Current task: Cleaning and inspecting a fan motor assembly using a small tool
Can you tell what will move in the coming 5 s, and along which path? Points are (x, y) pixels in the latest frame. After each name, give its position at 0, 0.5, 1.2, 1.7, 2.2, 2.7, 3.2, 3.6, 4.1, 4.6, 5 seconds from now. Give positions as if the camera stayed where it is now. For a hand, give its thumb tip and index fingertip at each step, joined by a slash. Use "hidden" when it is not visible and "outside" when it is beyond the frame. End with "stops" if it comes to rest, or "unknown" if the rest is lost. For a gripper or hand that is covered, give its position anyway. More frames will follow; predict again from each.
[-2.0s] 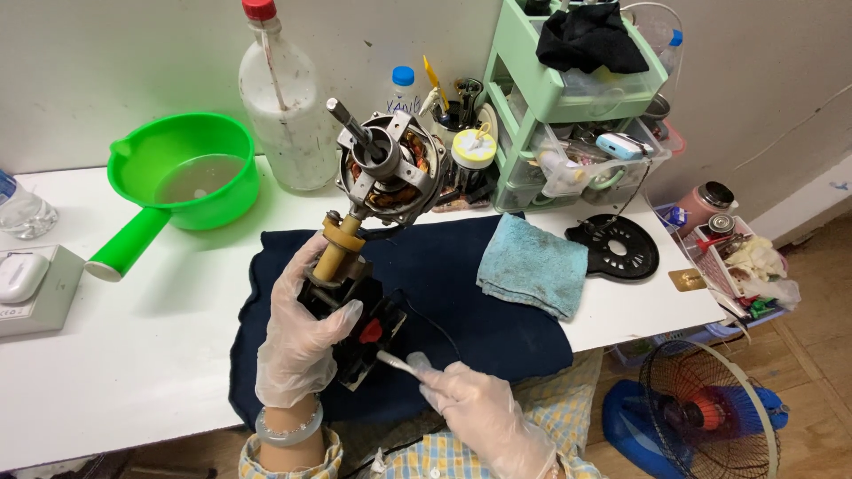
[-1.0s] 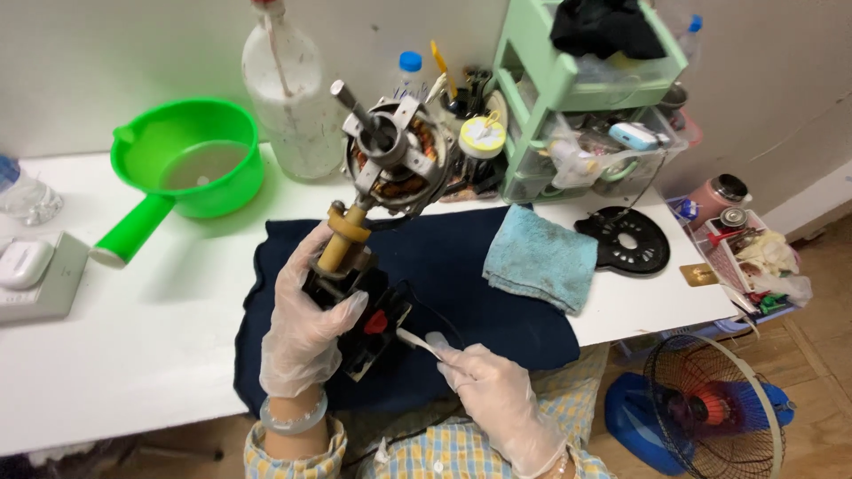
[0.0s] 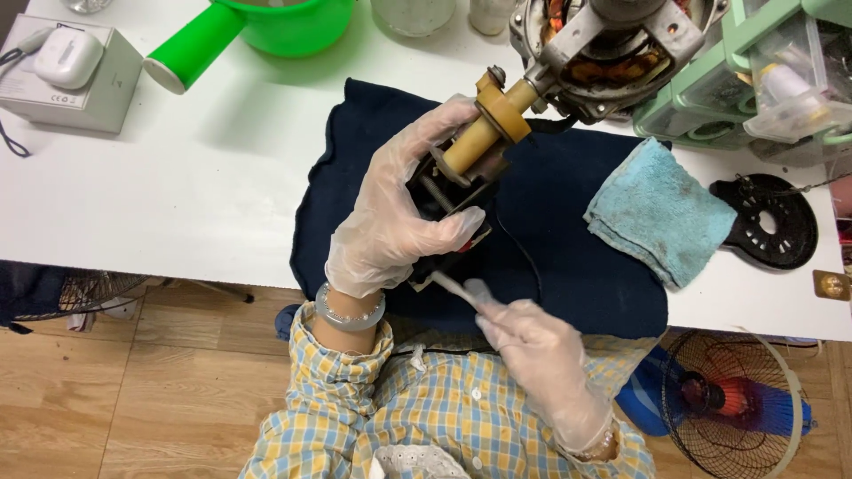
fan motor assembly: (507, 105) (507, 105) (496, 107) (491, 107) stops
small white toothbrush: (473, 301) (502, 277) (472, 305) (506, 271) (463, 296) (485, 280) (485, 279) (509, 268) (506, 268) (480, 283) (504, 266)
right hand: (488, 317)/(491, 313) (506, 302)/(507, 289) (486, 312)/(477, 301) (504, 293)/(497, 270) (470, 310)/(463, 292) (487, 293)/(483, 277) (487, 297)/(479, 284) (505, 288)/(503, 268) (499, 292)/(499, 274) (487, 297)/(481, 278) (497, 286)/(496, 271)

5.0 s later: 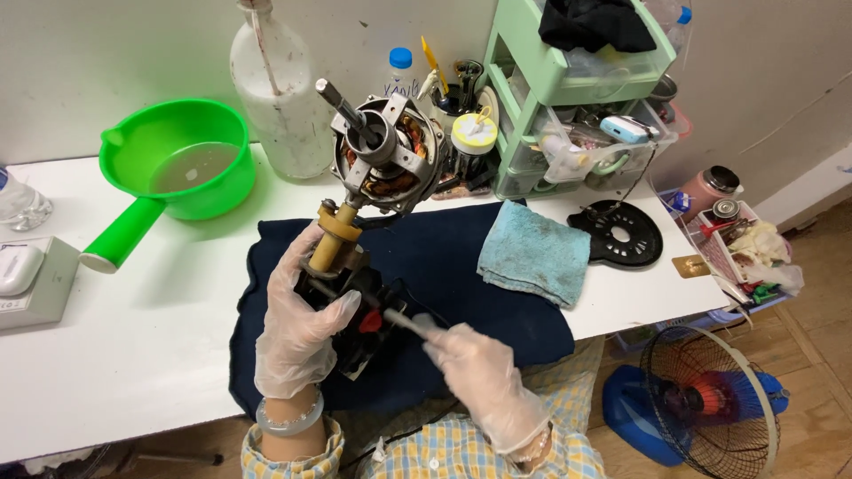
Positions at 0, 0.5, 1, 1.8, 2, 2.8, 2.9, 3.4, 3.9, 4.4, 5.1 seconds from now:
small white toothbrush: (425, 333) (415, 348) (416, 346) (427, 327) (430, 327) (430, 326) (434, 319) (421, 345) (429, 332) stops
right hand: (425, 352)/(420, 339) (422, 359)/(413, 343) (430, 355)/(427, 345) (438, 345)/(429, 324) (439, 344)/(433, 328) (438, 346)/(430, 328) (443, 338)/(438, 328) (432, 355)/(421, 335) (435, 349)/(426, 331) stops

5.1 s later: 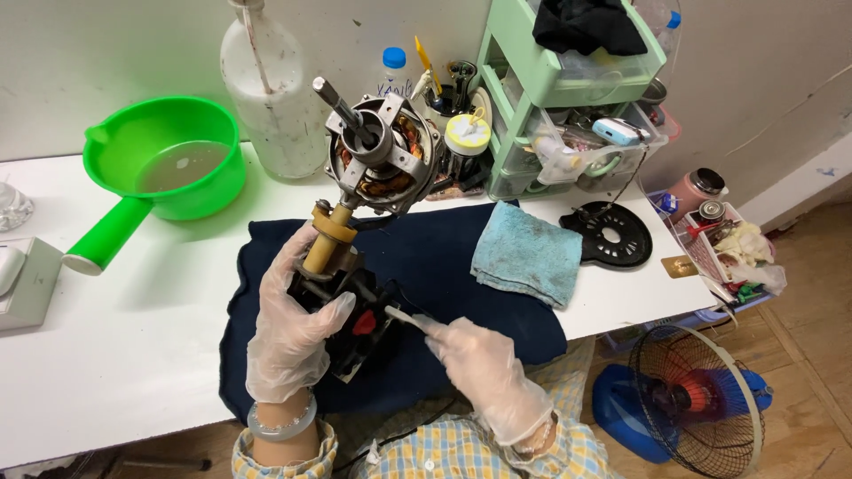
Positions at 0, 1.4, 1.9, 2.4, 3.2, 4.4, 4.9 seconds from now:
small white toothbrush: (426, 329) (421, 340) (416, 346) (427, 332) (415, 347) (418, 345) (426, 327)
right hand: (431, 343)/(420, 326) (428, 354)/(423, 340) (423, 358)/(412, 342) (432, 346)/(420, 328) (425, 356)/(414, 340) (425, 357)/(418, 340) (429, 347)/(423, 330)

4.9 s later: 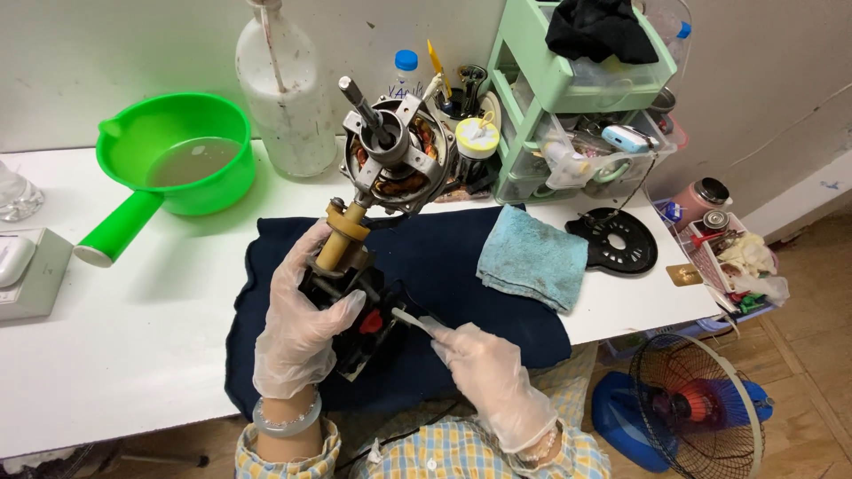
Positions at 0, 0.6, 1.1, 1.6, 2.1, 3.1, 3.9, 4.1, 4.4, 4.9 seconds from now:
small white toothbrush: (431, 330) (432, 328) (426, 341) (422, 346) (430, 332) (425, 341) (428, 339) (417, 349) (412, 355) (423, 339)
right hand: (433, 349)/(428, 332) (437, 347)/(430, 333) (430, 358)/(424, 342) (430, 358)/(422, 342) (435, 352)/(429, 336) (428, 355)/(408, 336) (431, 356)/(420, 338) (421, 367)/(413, 350) (422, 368)/(412, 352) (428, 357)/(423, 342)

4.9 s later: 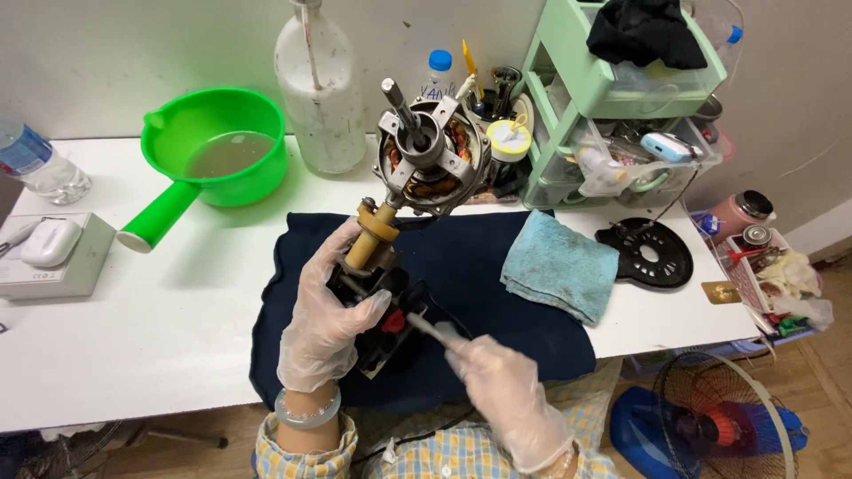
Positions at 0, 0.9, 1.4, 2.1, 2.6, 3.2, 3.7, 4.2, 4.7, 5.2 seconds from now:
small white toothbrush: (445, 341) (445, 336) (434, 354) (446, 342) (443, 344) (446, 337) (451, 333) (444, 343) (452, 332) (452, 328)
right hand: (449, 359)/(444, 343) (451, 355)/(442, 336) (444, 368)/(436, 348) (447, 362)/(450, 356) (450, 362)/(444, 343) (457, 356)/(449, 339) (458, 355)/(454, 342) (454, 358)/(450, 343) (461, 353)/(454, 332) (459, 350)/(461, 346)

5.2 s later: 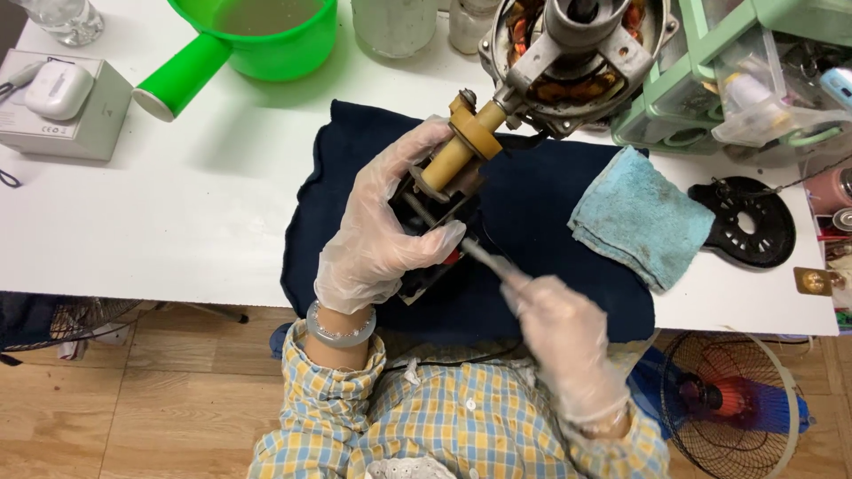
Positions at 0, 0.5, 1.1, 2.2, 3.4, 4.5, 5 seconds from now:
small white toothbrush: (501, 269) (515, 248) (505, 222) (500, 225) (492, 228) (485, 237) (489, 235)
right hand: (505, 294)/(507, 290) (520, 259)/(520, 247) (495, 229)/(501, 224) (497, 227)/(508, 203) (488, 232)/(491, 198) (486, 237)/(493, 204) (486, 237)/(495, 206)

